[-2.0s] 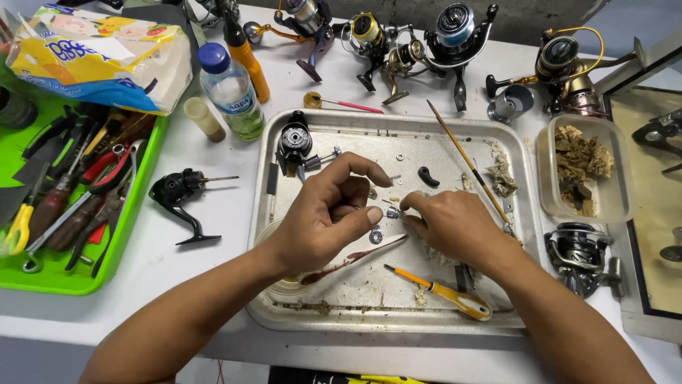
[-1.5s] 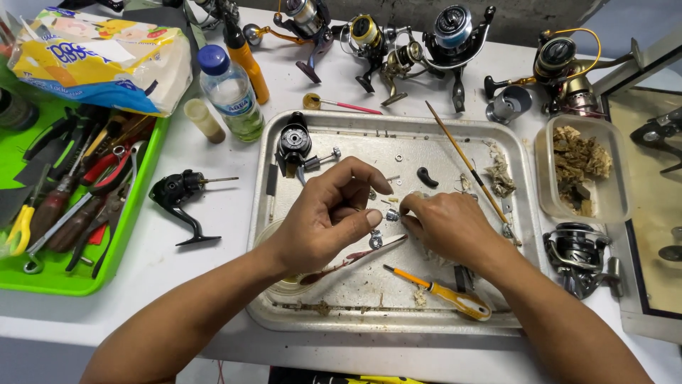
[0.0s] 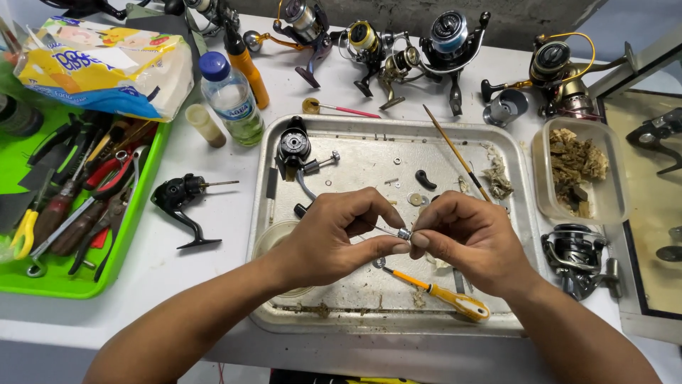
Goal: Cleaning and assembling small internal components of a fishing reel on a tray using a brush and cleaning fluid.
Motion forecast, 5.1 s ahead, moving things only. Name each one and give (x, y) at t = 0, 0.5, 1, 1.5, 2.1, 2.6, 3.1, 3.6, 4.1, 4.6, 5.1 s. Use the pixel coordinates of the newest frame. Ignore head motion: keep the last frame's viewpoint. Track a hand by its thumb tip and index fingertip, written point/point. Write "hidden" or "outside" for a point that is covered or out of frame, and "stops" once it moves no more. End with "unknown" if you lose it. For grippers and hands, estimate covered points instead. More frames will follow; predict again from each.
curved bail wire with silver line roller: (394, 233) (396, 242) (395, 247) (395, 249) (403, 228) (408, 226) stops
left hand: (401, 247)/(397, 226) (408, 252)/(402, 243) (413, 259)/(403, 244) (409, 260)/(406, 248) (399, 232)/(402, 227) (398, 229)/(406, 230) (401, 240)/(409, 244) (394, 234)/(406, 238) (398, 241)/(405, 244) (396, 237)/(400, 245) (394, 235)/(397, 244)
right hand: (413, 238)/(413, 229) (415, 247)/(416, 238) (415, 253)/(415, 242) (413, 252)/(410, 244) (422, 225)/(419, 212) (420, 227)/(418, 218) (415, 232)/(415, 229) (417, 229)/(416, 216) (416, 231)/(408, 227) stops

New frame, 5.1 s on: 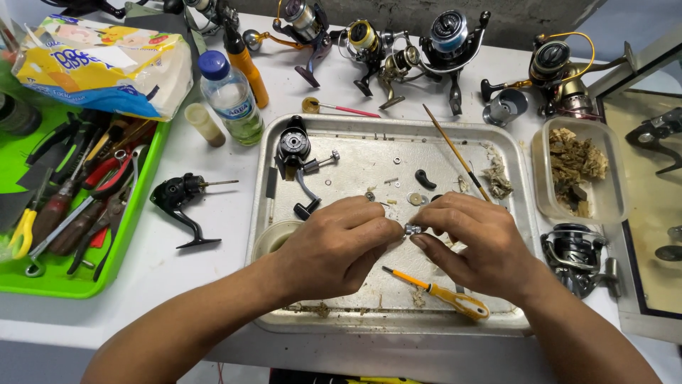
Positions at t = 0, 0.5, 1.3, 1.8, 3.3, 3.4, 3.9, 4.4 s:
curved bail wire with silver line roller: (409, 229) (401, 226) (407, 223) (386, 201) (349, 164) (345, 159) (331, 156) (322, 166)
left hand: (393, 235)/(397, 244) (390, 231)/(399, 234) (393, 230)/(399, 236) (372, 205)/(380, 210) (342, 164)/(343, 172) (338, 161)/(338, 167) (335, 157)/(337, 161) (333, 145)/(343, 143)
right hand: (414, 230)/(410, 225) (423, 224)/(407, 216) (413, 231)/(412, 217) (399, 215)/(395, 205) (371, 177)/(366, 169) (364, 183)/(358, 174) (333, 206)/(331, 200) (378, 172)/(352, 147)

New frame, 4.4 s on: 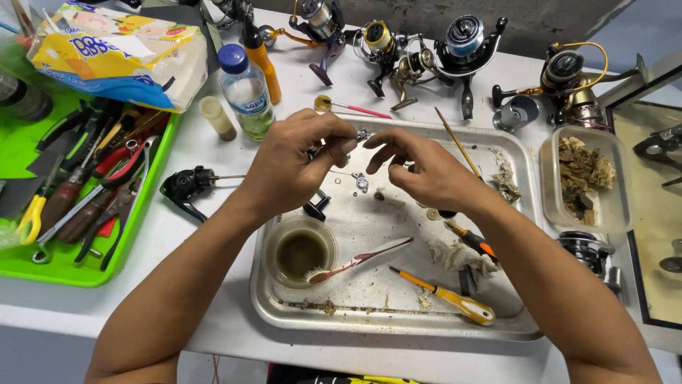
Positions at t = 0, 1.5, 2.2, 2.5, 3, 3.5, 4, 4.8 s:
curved bail wire with silver line roller: (350, 160) (392, 143) stops
thin metal pin: hidden hidden hidden hidden (409, 179) (397, 182) (389, 175) (384, 169)
left hand: (351, 141)/(362, 140) (352, 145)/(356, 137) (353, 146)/(358, 137) (355, 147)/(357, 139) (370, 164)/(372, 157) (392, 187)/(389, 176) (380, 176)/(383, 174) (373, 171)/(376, 171)
right hand: (391, 171)/(366, 145) (415, 151)/(425, 153) (404, 192)/(404, 185) (401, 207)/(397, 198) (412, 181)/(410, 174) (407, 178)/(407, 172) (399, 175)/(397, 166) (396, 197)/(401, 191)

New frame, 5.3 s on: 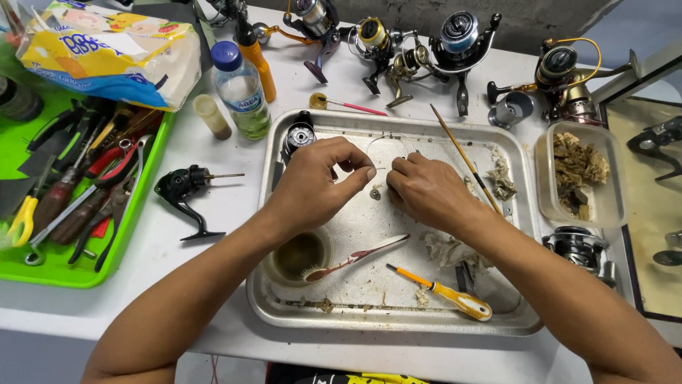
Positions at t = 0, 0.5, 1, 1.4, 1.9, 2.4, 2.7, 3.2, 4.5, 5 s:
thin metal pin: (379, 169) (379, 168) (378, 170) (379, 171) (383, 175) (398, 180) (398, 179) (404, 189) (403, 196) (403, 197)
left hand: (369, 170)/(371, 170) (369, 169)/(370, 170) (368, 170)/(370, 171) (369, 172)/(370, 172) (373, 176)/(376, 175) (391, 186)/(394, 184) (390, 185)/(393, 185) (394, 189)/(397, 190) (397, 196)/(400, 197) (399, 195)/(400, 196)
right hand: (393, 189)/(399, 185) (397, 191)/(401, 184) (405, 194)/(404, 186) (397, 195)/(400, 189) (399, 176)/(403, 176) (409, 184)/(409, 179) (408, 185)/(411, 179) (412, 191)/(419, 185) (406, 188)/(404, 189) (407, 191)/(408, 184)

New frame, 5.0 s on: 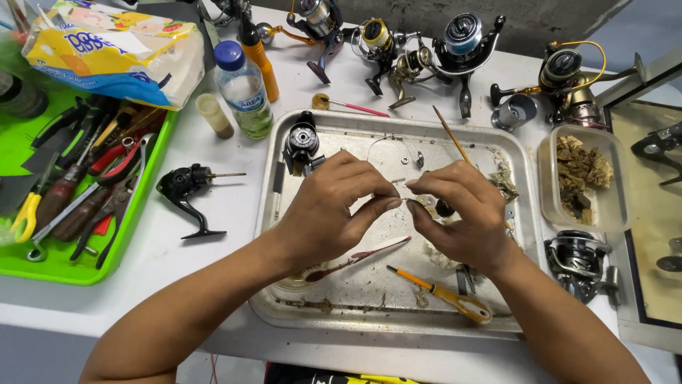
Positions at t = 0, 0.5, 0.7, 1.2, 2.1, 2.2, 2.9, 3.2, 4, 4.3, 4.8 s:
left hand: (398, 197)/(399, 198) (399, 204)/(404, 206) (403, 206)/(404, 203) (396, 203)/(403, 197) (369, 165)/(368, 156) (369, 164)/(368, 156) (367, 161)/(366, 155) (363, 154)/(361, 149) (300, 158)/(307, 149) (297, 154)/(301, 148) (286, 147)/(292, 141)
right hand: (407, 193)/(408, 187) (404, 203)/(412, 204) (407, 203)/(416, 204) (410, 200)/(415, 200) (412, 177)/(412, 173) (415, 177)/(415, 171) (417, 173)/(419, 168) (424, 171)/(431, 166) (412, 191)/(413, 178) (407, 188)/(408, 179) (406, 184)/(409, 177)

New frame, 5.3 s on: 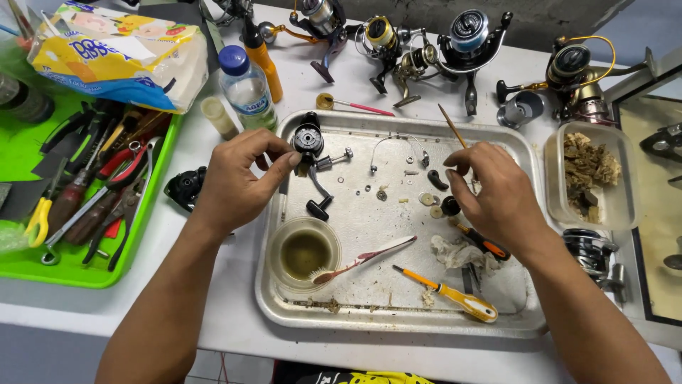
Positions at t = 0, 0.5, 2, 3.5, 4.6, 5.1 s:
red and white toothbrush: (364, 258) (364, 258) (363, 254) (354, 223) (401, 213) (396, 212)
small clear plastic cup of cleaning fluid: (304, 253) (304, 253) (304, 253) (317, 229) (359, 212) (358, 210)
left hand: (297, 153)/(296, 155) (292, 152)/(300, 144) (293, 199)/(299, 187) (306, 201)/(313, 196) (342, 193)/(338, 184) (341, 191)/(339, 185)
right hand: (449, 172)/(449, 165) (454, 187)/(448, 175) (399, 252)/(399, 231) (387, 228)/(382, 224) (414, 240)/(411, 231) (424, 234)/(429, 227)

